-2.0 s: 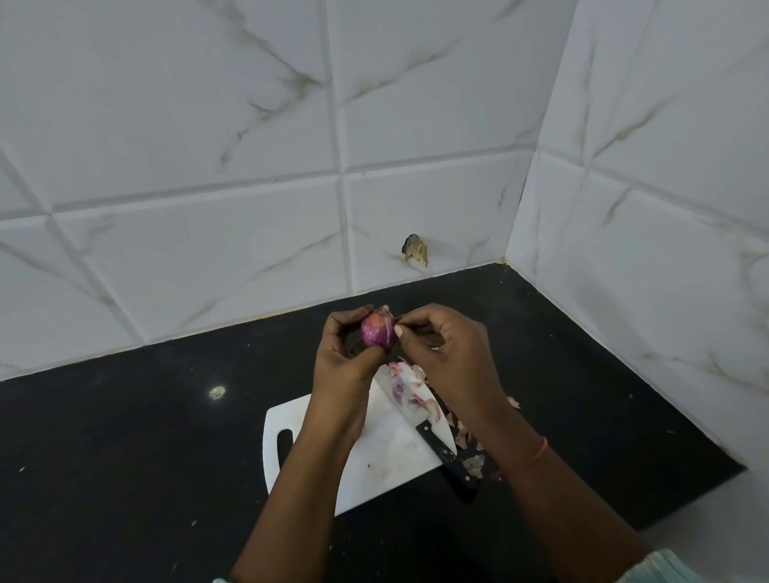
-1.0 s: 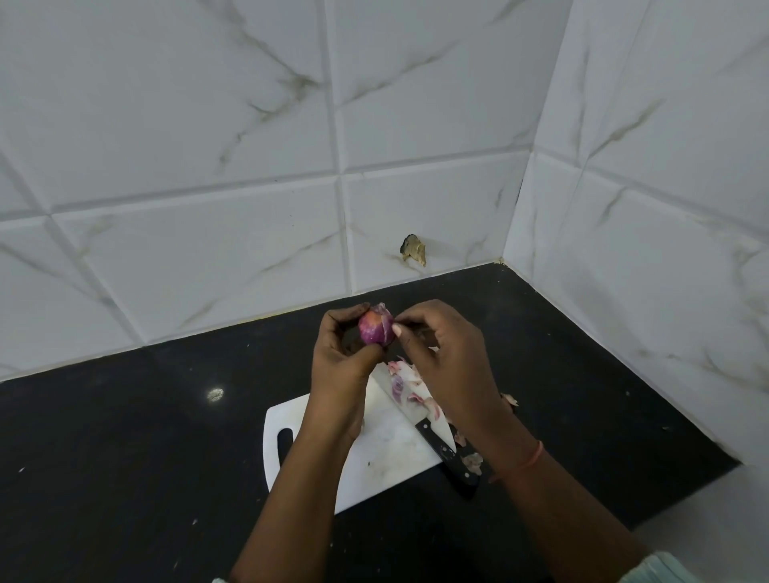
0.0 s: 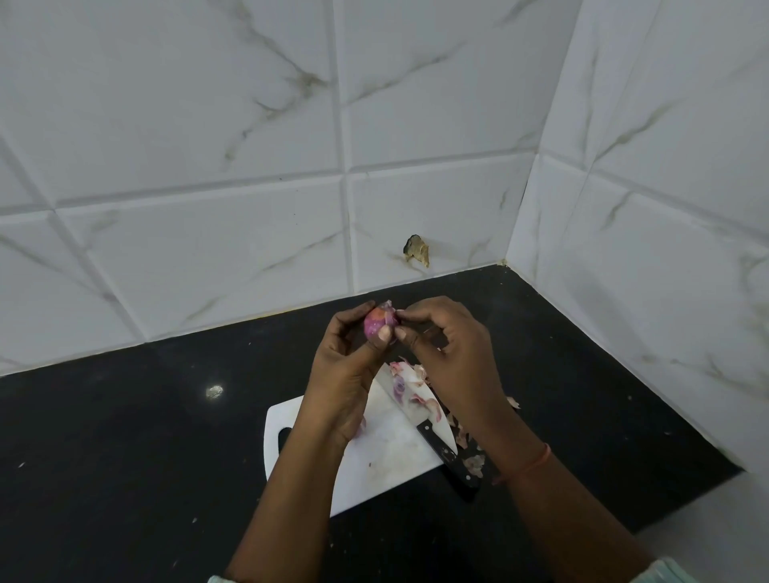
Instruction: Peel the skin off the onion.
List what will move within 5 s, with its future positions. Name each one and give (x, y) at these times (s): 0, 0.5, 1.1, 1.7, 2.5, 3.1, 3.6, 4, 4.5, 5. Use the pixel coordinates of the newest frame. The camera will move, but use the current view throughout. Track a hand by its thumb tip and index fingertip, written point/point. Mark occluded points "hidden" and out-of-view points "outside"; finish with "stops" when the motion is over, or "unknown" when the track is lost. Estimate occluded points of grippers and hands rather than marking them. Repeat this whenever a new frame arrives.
left hand: (390, 336)/(377, 311) (385, 321)/(384, 304) (383, 328)/(373, 305) (389, 330)/(377, 303) (391, 321)/(389, 308) (390, 324)/(386, 309) (367, 309)/(385, 313) (373, 317)/(396, 319) (366, 322)/(393, 327) (372, 327)/(395, 325)
right hand: (398, 323)/(400, 314) (410, 315)/(404, 312) (425, 308)/(407, 310) (401, 320)/(410, 310) (416, 321)/(413, 313) (404, 322)/(399, 305) (424, 318)/(416, 316) (433, 301)/(421, 310) (414, 321)/(422, 298) (424, 319)/(430, 297)

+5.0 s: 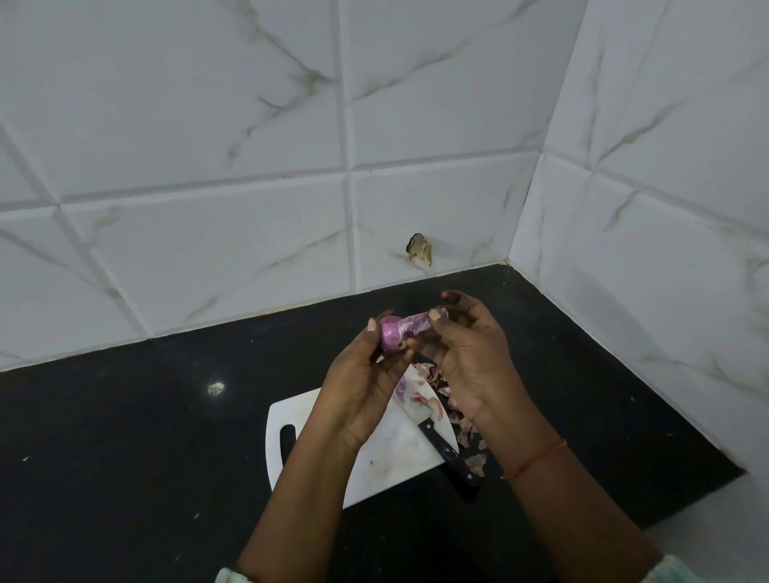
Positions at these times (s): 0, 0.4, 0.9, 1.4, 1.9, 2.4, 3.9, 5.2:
small red onion: (389, 333) (378, 327) (382, 318) (382, 320) (378, 320) (379, 325) (392, 325) (387, 338)
strip of onion skin: (419, 322) (444, 314) hidden hidden hidden hidden hidden hidden
left hand: (375, 325)/(398, 323) (359, 329)/(372, 310) (378, 325)/(373, 301) (396, 334)/(379, 301) (392, 334)/(374, 300) (397, 340)/(378, 306) (384, 324)/(391, 309) (374, 323)/(393, 328)
right hand: (427, 317)/(433, 295) (441, 313)/(452, 299) (425, 318)/(419, 303) (408, 325)/(407, 312) (400, 325)/(399, 308) (400, 330)/(401, 321) (426, 314)/(432, 287) (444, 306)/(457, 288)

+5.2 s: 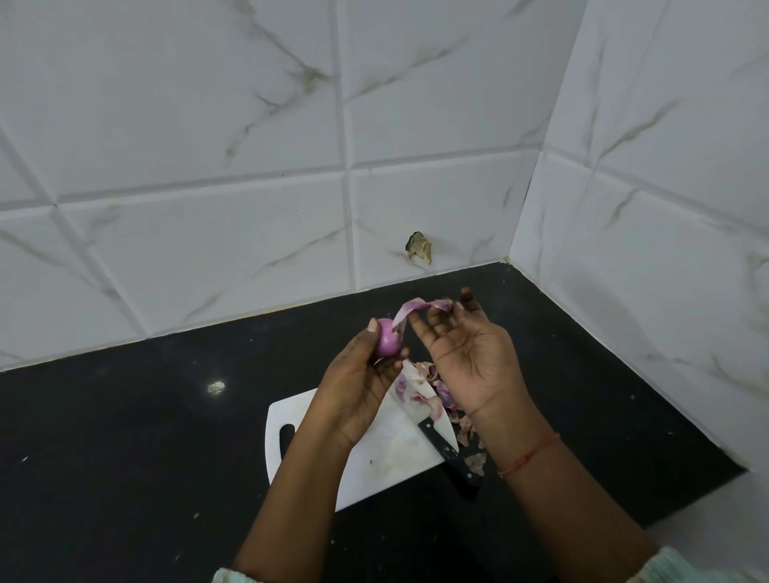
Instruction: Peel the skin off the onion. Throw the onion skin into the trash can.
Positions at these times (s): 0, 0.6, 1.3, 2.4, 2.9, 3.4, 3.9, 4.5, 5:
small red onion: (386, 338) (372, 342) (377, 357) (310, 402) (314, 399) stops
black-handled kitchen knife: (425, 423) (425, 423) (425, 423) (425, 423) (439, 393) (460, 385) (404, 432) stops
bunch of onion skins: (447, 398) (447, 398) (447, 398) (447, 398) (447, 398) (447, 398) (518, 368) (494, 367) (585, 398)
left hand: (373, 322)/(392, 328) (357, 339)/(376, 313) (374, 360)/(369, 336) (325, 402)/(305, 386) (361, 378)/(351, 354) (414, 378)/(416, 375) (401, 399)/(394, 416) (465, 401)/(469, 382) (512, 419)/(516, 408)
right hand: (443, 305)/(456, 287) (451, 322)/(448, 304) (364, 373)/(379, 314) (334, 440)/(340, 411) (447, 414)/(450, 385) (462, 385)/(463, 373) (449, 399)/(459, 380) (472, 400)/(464, 387) (528, 423)/(518, 407)

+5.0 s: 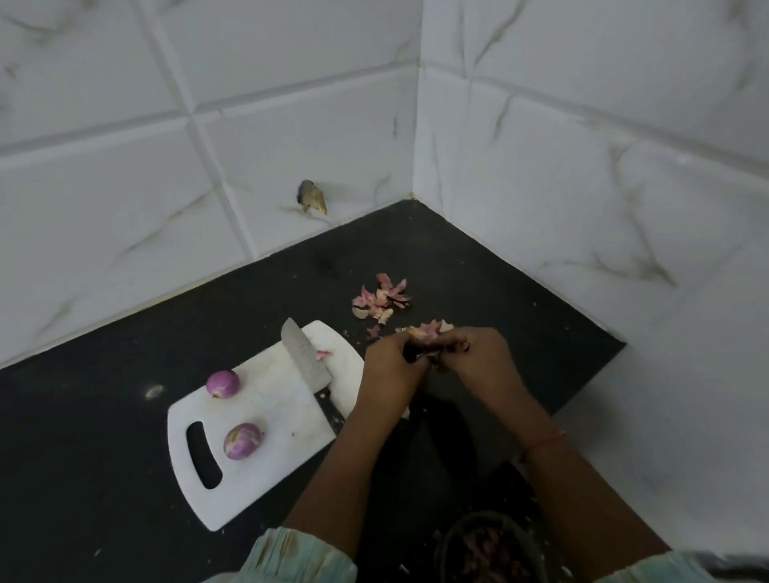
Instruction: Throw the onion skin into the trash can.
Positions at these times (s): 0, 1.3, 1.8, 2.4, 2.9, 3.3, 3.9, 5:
bunch of onion skins: (427, 335) (534, 570) hidden hidden hidden hidden hidden hidden
bunch of onion skins: (381, 298) (381, 298) (381, 298) (381, 298) (381, 298) (381, 298) (399, 316) (616, 472)
left hand: (423, 357)/(426, 345) (515, 558)/(504, 542) (618, 486)/(624, 482) (330, 369)/(308, 338) (305, 369)/(293, 341) (339, 313)/(332, 287) (395, 326)/(389, 309) (594, 465)/(594, 460)
right hand: (437, 356)/(423, 344) (545, 580)/(544, 575) (627, 486)/(626, 476) (392, 402)/(386, 368) (317, 357)/(314, 358) (393, 315)/(402, 300) (403, 323)/(402, 310) (610, 472)/(616, 458)

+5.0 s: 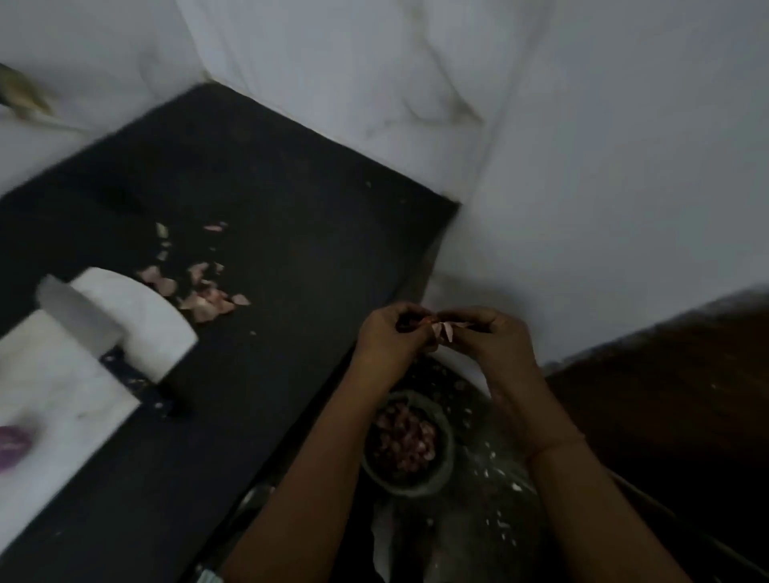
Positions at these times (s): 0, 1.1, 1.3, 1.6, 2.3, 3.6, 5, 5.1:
bunch of onion skins: (442, 331) (426, 426) (424, 436) (424, 436) (424, 436) hidden hidden hidden
bunch of onion skin scraps: (202, 298) hidden hidden hidden hidden (181, 296) (424, 310) (451, 357)

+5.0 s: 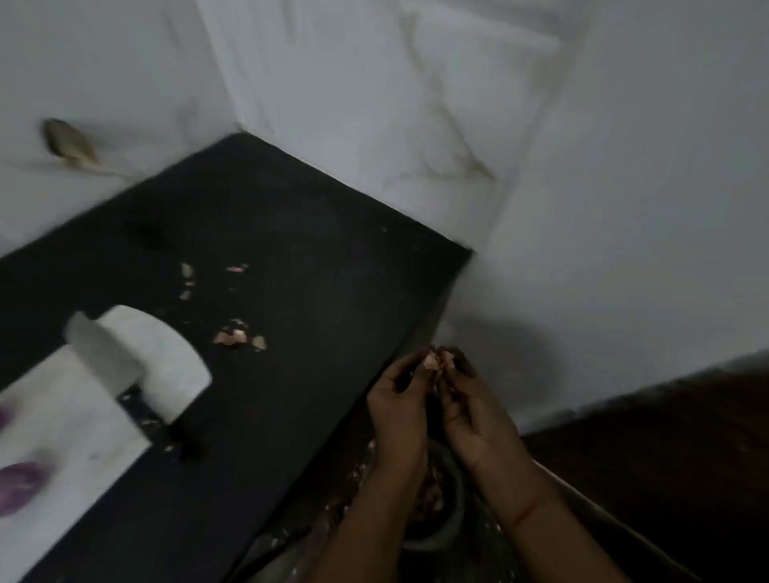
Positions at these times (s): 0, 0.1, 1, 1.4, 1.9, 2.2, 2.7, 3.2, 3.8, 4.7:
bunch of onion skin scraps: (437, 362) (464, 408) (431, 487) (431, 487) hidden hidden hidden hidden hidden hidden
small onion skin flakes: (237, 337) (237, 337) (237, 337) (237, 337) (237, 337) (237, 337) (225, 342) (209, 327) (191, 309) (238, 314)
left hand: (431, 365)/(432, 353) (460, 408)/(462, 402) (412, 478)/(402, 478) (423, 477)/(416, 476) (466, 432)/(467, 421) (440, 328)/(450, 313) (170, 333)/(141, 296) (182, 326)/(135, 297) (184, 330)/(133, 298) (165, 327)/(146, 295)
right hand: (443, 366)/(439, 352) (470, 414)/(468, 400) (453, 489)/(452, 484) (447, 485)/(451, 476) (467, 427)/(463, 420) (463, 335)/(454, 323) (214, 358)/(207, 311) (162, 299)/(167, 267) (184, 324)/(175, 285) (245, 324)/(233, 330)

